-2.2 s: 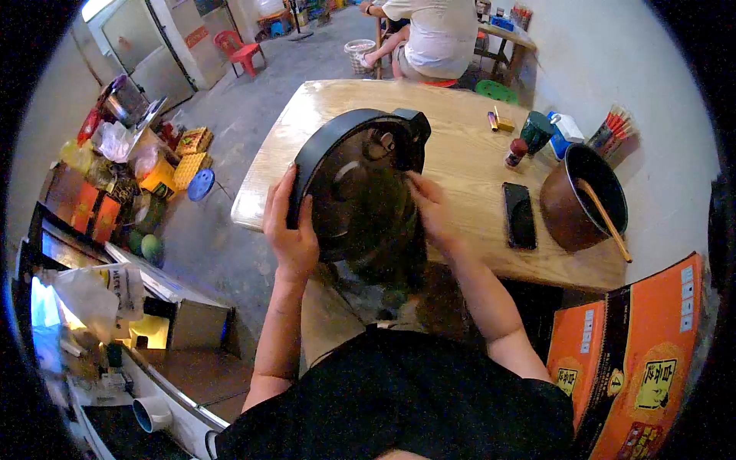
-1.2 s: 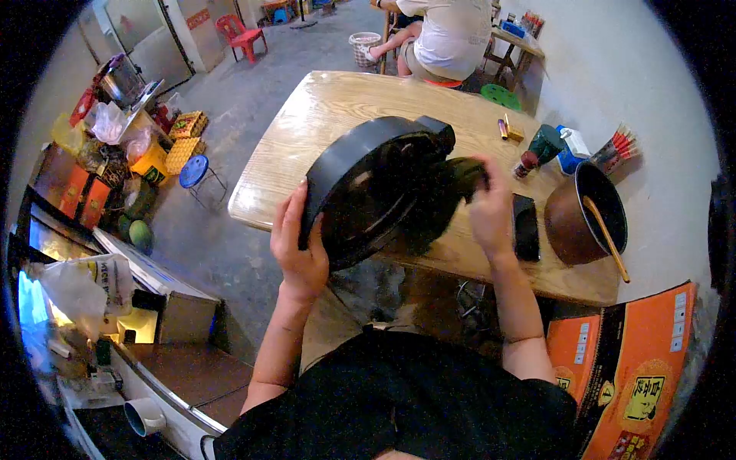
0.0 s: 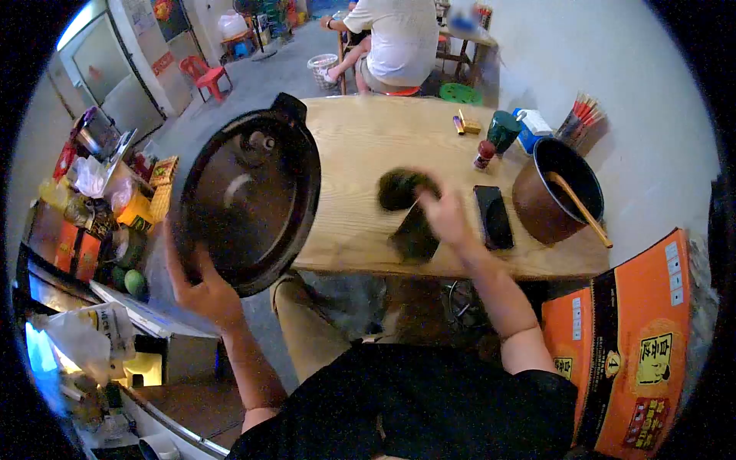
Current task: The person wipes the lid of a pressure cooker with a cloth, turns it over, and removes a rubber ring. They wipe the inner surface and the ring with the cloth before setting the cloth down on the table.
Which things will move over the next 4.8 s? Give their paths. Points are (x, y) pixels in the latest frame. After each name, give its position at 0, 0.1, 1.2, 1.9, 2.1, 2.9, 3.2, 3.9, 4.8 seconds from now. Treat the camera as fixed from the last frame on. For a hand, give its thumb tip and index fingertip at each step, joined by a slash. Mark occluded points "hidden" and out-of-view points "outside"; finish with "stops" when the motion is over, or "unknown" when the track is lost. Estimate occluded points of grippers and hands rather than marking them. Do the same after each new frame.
black pressure cooker lid: (250, 198) (258, 197) (327, 203) (334, 207) (328, 204) (322, 200) (323, 201) (329, 203) (331, 198)
dark green cloth: (411, 210) (435, 178) (386, 162) (315, 240) (355, 219) (410, 204) stops
brown rubber sealing ring: (251, 201) (259, 201) (326, 204) (333, 208) (327, 205) (322, 202) (324, 203) (304, 151) (251, 188)
left hand: (195, 239)/(166, 220) (203, 238)/(176, 220) (275, 206)/(262, 194) (276, 211)/(267, 198) (276, 197)/(270, 189) (372, 233)/(355, 234) (364, 235)/(354, 239) (280, 149)/(290, 154) (223, 208)/(237, 208)
right hand: (413, 187)/(408, 166) (434, 159)/(434, 141) (382, 188)/(368, 162) (317, 245)/(321, 239) (378, 171)/(357, 182) (411, 189)/(411, 196) (382, 202)/(400, 189) (385, 206)/(402, 190) (389, 209)/(405, 197)

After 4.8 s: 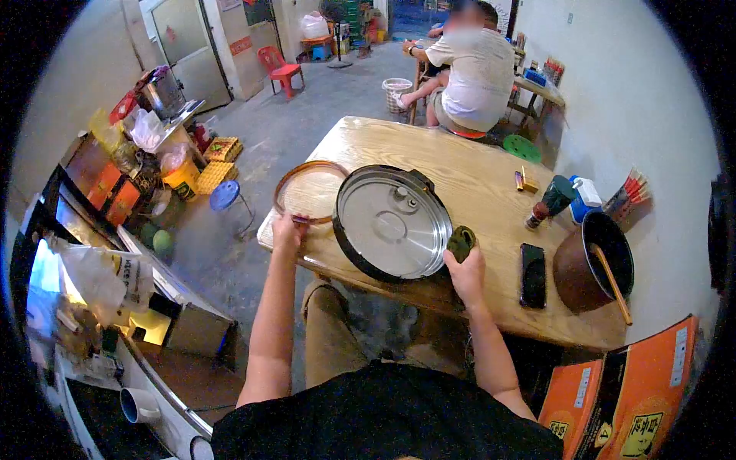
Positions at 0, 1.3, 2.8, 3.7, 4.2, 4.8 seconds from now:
black pressure cooker lid: (392, 223) (404, 235) stops
dark green cloth: (461, 243) (394, 202) (392, 207) (436, 264) (431, 255) (422, 242)
brown rubber sealing ring: (313, 192) (327, 203) stops
left hand: (281, 203)/(295, 207) (352, 229)/(350, 194) (355, 233)/(357, 198) (356, 235)/(355, 201) stops
right hand: (443, 248)/(459, 240) (407, 204)/(406, 192) (399, 218)/(390, 197) (448, 246)/(452, 237) (443, 230)/(443, 223) (436, 212)/(441, 198)

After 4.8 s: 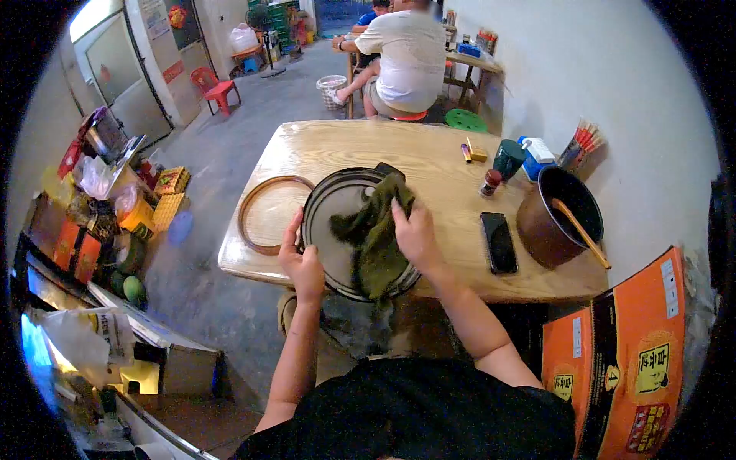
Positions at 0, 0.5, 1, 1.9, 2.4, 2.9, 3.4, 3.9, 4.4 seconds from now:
dark green cloth: (377, 233) (347, 213) (382, 228) (396, 239) (349, 260) (397, 220) (377, 253) (394, 205) (385, 264)
left hand: (310, 243)/(300, 209) (313, 244)/(306, 208) (313, 246)/(303, 210) (308, 229)/(300, 209) (305, 230)/(296, 211) (303, 228)/(293, 207) (294, 234)/(283, 211) stops
right hand: (385, 200)/(388, 186) (355, 205)/(339, 191) (389, 205)/(390, 192) (420, 275)/(401, 267) (334, 282)/(327, 262) (411, 256)/(405, 249) (393, 285)/(376, 274) (401, 250)/(401, 239) (392, 241)/(381, 240)

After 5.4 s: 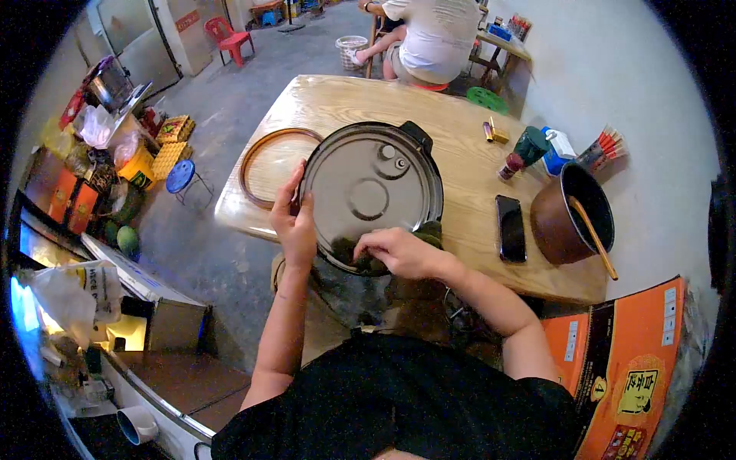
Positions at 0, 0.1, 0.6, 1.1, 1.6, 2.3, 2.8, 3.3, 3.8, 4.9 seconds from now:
dark green cloth: (374, 253) (391, 253) (400, 168) (389, 164) (369, 183) (390, 160) (398, 176) (390, 251) (403, 159) (439, 263)
right hand: (385, 252)/(374, 251) (409, 240)/(405, 238) (403, 197)/(396, 172) (402, 171)/(397, 150) (386, 181)/(382, 164) (409, 176)/(402, 158) (396, 174)/(395, 166) (378, 230)/(367, 226) (413, 164)/(413, 157) (466, 239)/(443, 231)

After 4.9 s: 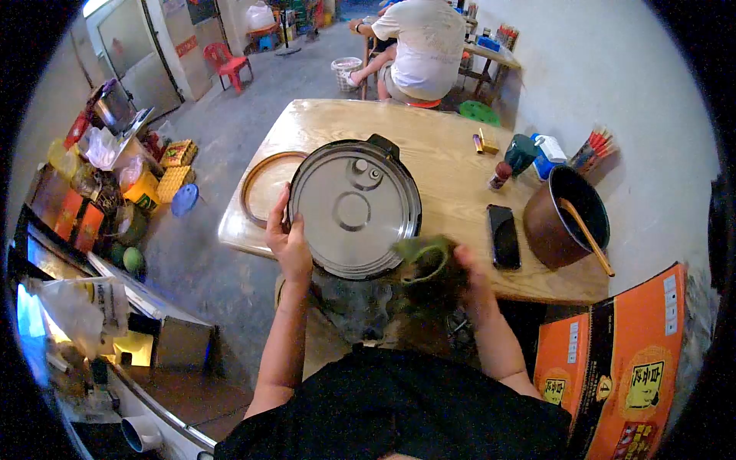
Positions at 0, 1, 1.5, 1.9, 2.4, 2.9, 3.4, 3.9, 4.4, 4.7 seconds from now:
black pressure cooker lid: (354, 208) (361, 201) (364, 195) (363, 200) (368, 201) (365, 204) (368, 201) (369, 202) (374, 200) (362, 202)
dark green cloth: (428, 271) (350, 280) (323, 269) (412, 265) (429, 270) (394, 262) (425, 253) (335, 277) (386, 268) (381, 263)
left hand: (299, 212)/(288, 186) (298, 209)/(289, 186) (302, 206)/(303, 192) (306, 207)/(307, 197) (313, 207)/(315, 196) (312, 209)/(311, 185) (314, 210)/(313, 182) (310, 218)/(297, 189) (309, 228)/(296, 186) (290, 227)/(281, 188)
right hand: (452, 247)/(430, 241) (358, 252)/(350, 243) (335, 268)/(323, 253) (419, 229)/(410, 215) (385, 265)/(376, 254) (415, 208)/(411, 203) (383, 267)/(369, 253) (320, 239)/(312, 230) (334, 240)/(327, 222) (385, 257)/(377, 245)

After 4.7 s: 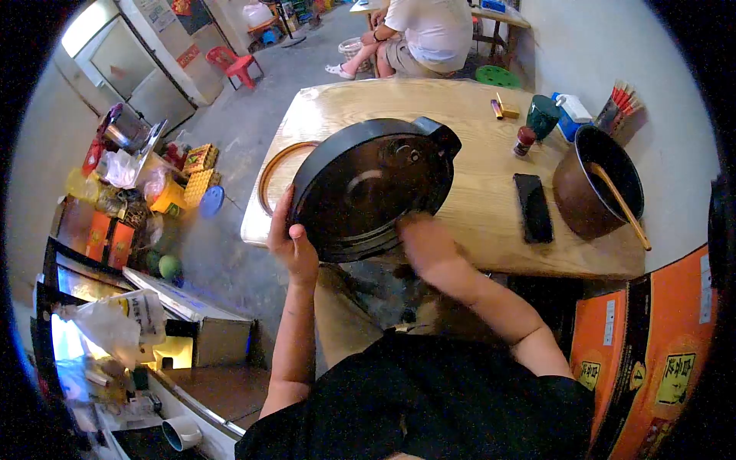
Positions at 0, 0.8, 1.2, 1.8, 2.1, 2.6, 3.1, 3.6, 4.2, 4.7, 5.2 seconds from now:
dark green cloth: (405, 247) (383, 226) (334, 226) (348, 155) (372, 244) (393, 193) (462, 194) (475, 236) (444, 210) (455, 198) (461, 238)
left hand: (296, 225)/(287, 185) (288, 214)/(287, 184) (282, 209)/(284, 187) (281, 211)/(298, 181) (288, 202)/(288, 178) (304, 194)/(293, 175) (308, 201)/(295, 179) (328, 205)/(312, 181) (313, 204)/(297, 182) (315, 210)/(298, 188) (323, 215)/(308, 191)
right hand: (408, 241)/(399, 229) (398, 218)/(383, 198) (355, 251)/(336, 227) (346, 174)/(357, 147) (352, 260)/(333, 239) (365, 202)/(352, 177) (466, 188)/(454, 166) (422, 238)/(411, 227) (460, 166)/(449, 154) (447, 215)/(434, 200) (420, 264)/(404, 250)

